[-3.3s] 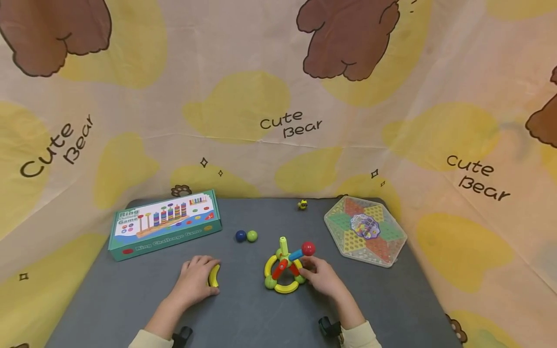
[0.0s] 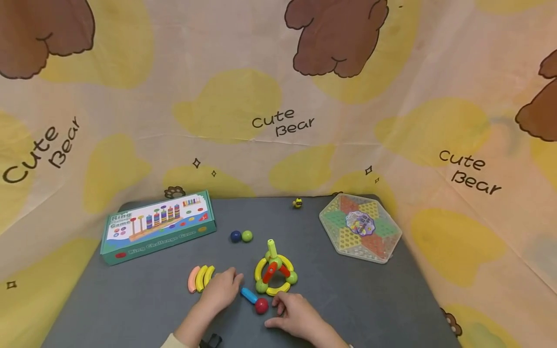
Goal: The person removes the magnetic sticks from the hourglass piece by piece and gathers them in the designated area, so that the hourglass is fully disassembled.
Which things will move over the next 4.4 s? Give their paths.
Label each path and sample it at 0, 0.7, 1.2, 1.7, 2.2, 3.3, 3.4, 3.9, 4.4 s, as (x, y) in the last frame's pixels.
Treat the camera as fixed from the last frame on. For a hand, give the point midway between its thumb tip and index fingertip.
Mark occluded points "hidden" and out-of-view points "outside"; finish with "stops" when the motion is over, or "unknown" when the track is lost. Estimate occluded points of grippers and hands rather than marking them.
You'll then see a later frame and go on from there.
red magnetic ball: (261, 305) (270, 308) (300, 268) (297, 258) (297, 259) (296, 238) (289, 236) (264, 234) (260, 235)
blue magnetic stick: (249, 295) (255, 303) (286, 269) (282, 263) stops
left hand: (239, 282) (252, 275) (263, 276) (265, 272) (278, 265) (268, 271) (266, 273) stops
right hand: (265, 318) (263, 312) (293, 268) (290, 257) (289, 259) (286, 238) (281, 237) (258, 234) (254, 236)

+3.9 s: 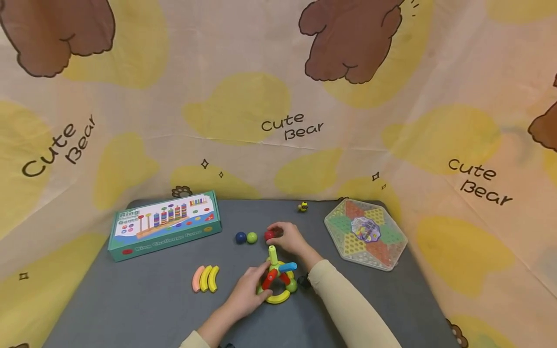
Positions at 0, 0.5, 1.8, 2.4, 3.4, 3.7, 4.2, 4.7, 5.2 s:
blue magnetic stick: (288, 267) (288, 268) (288, 268) (288, 266) (329, 268) (331, 284) (328, 288) stops
light green magnetic stick: (273, 255) (274, 255) (273, 255) (274, 255) (275, 258) (277, 259) (278, 259) (282, 260) (284, 261)
red magnetic stick: (285, 278) (285, 279) (285, 280) (285, 281) (280, 287) (279, 288) stops
left hand: (269, 278) (270, 278) (264, 282) (264, 281) (258, 283) (257, 281) (258, 284) stops
right hand: (264, 236) (259, 237) (284, 269) (277, 269) (321, 263) (326, 280) (323, 282) (321, 264) (295, 257)

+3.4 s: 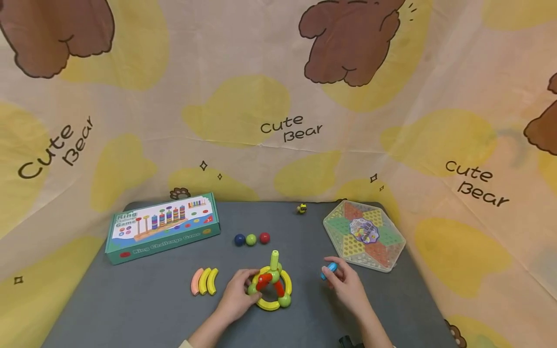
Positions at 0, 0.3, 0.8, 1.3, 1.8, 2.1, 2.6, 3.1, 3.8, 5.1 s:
blue magnetic stick: (329, 270) (331, 285) (328, 290) stops
light green magnetic stick: (274, 260) (276, 261) (278, 261) (282, 262) (283, 263) (283, 263) (283, 263) (284, 262) (321, 263) (334, 290)
red magnetic stick: (279, 289) (279, 290) (279, 291) (281, 293) (280, 294) (279, 294) (279, 294) (279, 294) (274, 297) (269, 298)
right hand: (321, 264) (325, 282) (322, 284) (321, 265) (295, 259) (282, 263) (276, 263) (276, 262) (315, 262) (333, 281)

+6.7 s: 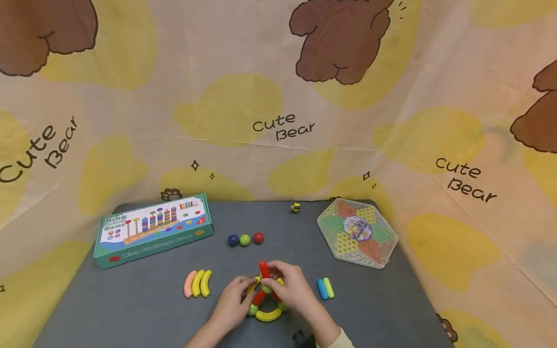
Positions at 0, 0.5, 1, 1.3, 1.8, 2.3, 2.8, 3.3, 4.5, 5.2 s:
red magnetic stick: (264, 270) (282, 262) (320, 266) (335, 273) (334, 284) stops
green magnetic ball: (266, 285) (269, 285) (268, 285) (268, 285) (268, 283) (269, 283) (268, 283) (268, 284) (269, 280) (275, 255)
left hand: (254, 288) (252, 293) (259, 301) (259, 305) (258, 304) (256, 302) (256, 304) (257, 304) (256, 306) (251, 296)
right hand: (258, 275) (275, 266) (314, 267) (331, 276) (332, 285) (325, 271) (277, 275) (259, 289) (261, 286) (266, 255)

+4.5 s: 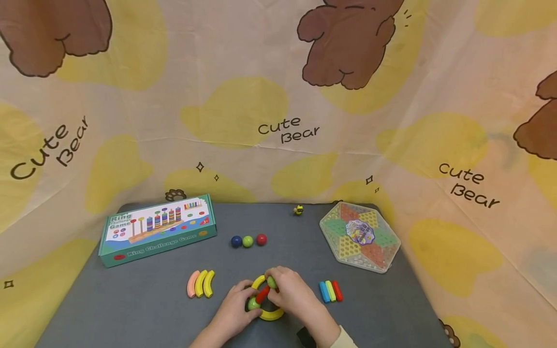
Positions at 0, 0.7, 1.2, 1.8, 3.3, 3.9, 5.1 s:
green magnetic ball: (272, 281) (278, 256) (275, 238) stops
red magnetic stick: hidden (270, 284) (268, 284) (267, 285) (271, 285) (272, 280) (334, 270)
left hand: (259, 307) (254, 297) (251, 294) (252, 294) (249, 297) (250, 297) (251, 289)
right hand: (265, 286) (269, 256) (269, 237) (268, 238) (268, 289) (265, 285) (330, 274)

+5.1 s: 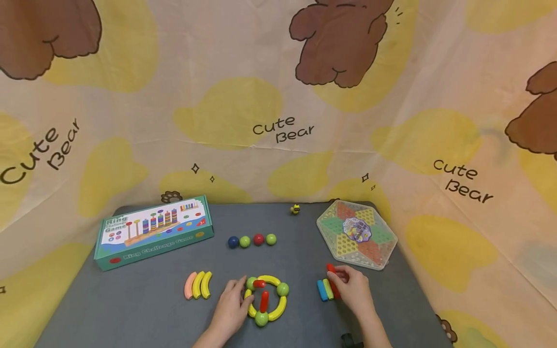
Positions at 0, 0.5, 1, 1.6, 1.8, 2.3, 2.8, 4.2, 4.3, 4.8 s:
red magnetic stick: (331, 269) (342, 280) (340, 285) stops
red magnetic stick: (259, 284) (260, 283) (262, 282) (267, 284) (272, 287) (273, 285) (271, 283) (344, 269) (347, 273) (344, 282)
left hand: (248, 289) (250, 298) (258, 296) (255, 300) (255, 298) (254, 299) (254, 299) (251, 292) (251, 291) (255, 296)
right hand: (327, 272) (339, 282) (341, 281) (327, 271) (316, 272) (276, 281) (264, 287) (341, 269) (343, 273) (342, 283)

